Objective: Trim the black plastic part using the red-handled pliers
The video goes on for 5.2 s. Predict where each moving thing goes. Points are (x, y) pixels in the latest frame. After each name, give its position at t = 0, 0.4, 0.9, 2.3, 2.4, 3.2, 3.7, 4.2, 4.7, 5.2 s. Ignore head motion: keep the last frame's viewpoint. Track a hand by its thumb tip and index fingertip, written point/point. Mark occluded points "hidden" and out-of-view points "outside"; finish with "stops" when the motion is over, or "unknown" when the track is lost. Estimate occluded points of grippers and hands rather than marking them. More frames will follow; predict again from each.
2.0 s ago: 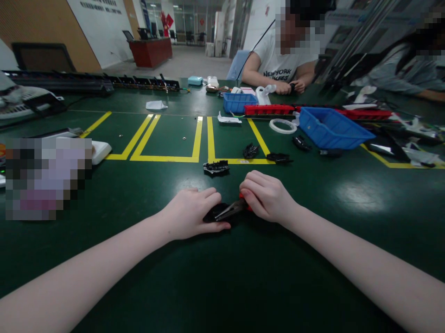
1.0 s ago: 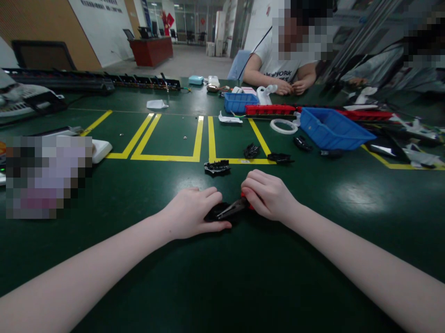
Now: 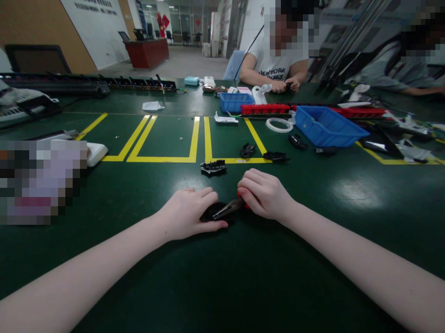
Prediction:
red-handled needle-nose pliers: (238, 203) (237, 203) (238, 202) (234, 202) (234, 203) (256, 204) (264, 202) (261, 208) (258, 213) (259, 213)
right hand: (239, 189)/(241, 195) (238, 189)/(240, 195) (239, 187)/(241, 195) (234, 192)/(232, 191) (235, 192)/(231, 189) (261, 213)/(253, 186) (266, 210)/(269, 184) (262, 215)/(264, 187) (262, 217)/(260, 193) (263, 220)/(262, 197)

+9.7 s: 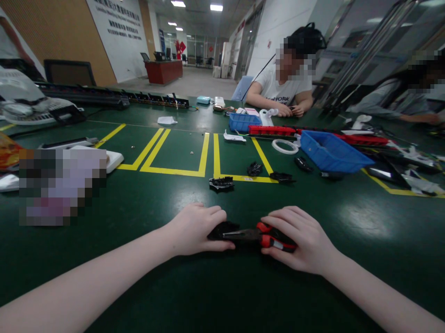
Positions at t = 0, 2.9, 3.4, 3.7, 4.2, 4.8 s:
red-handled needle-nose pliers: (261, 237) (268, 210) (268, 210) (268, 210) (267, 209) (267, 231)

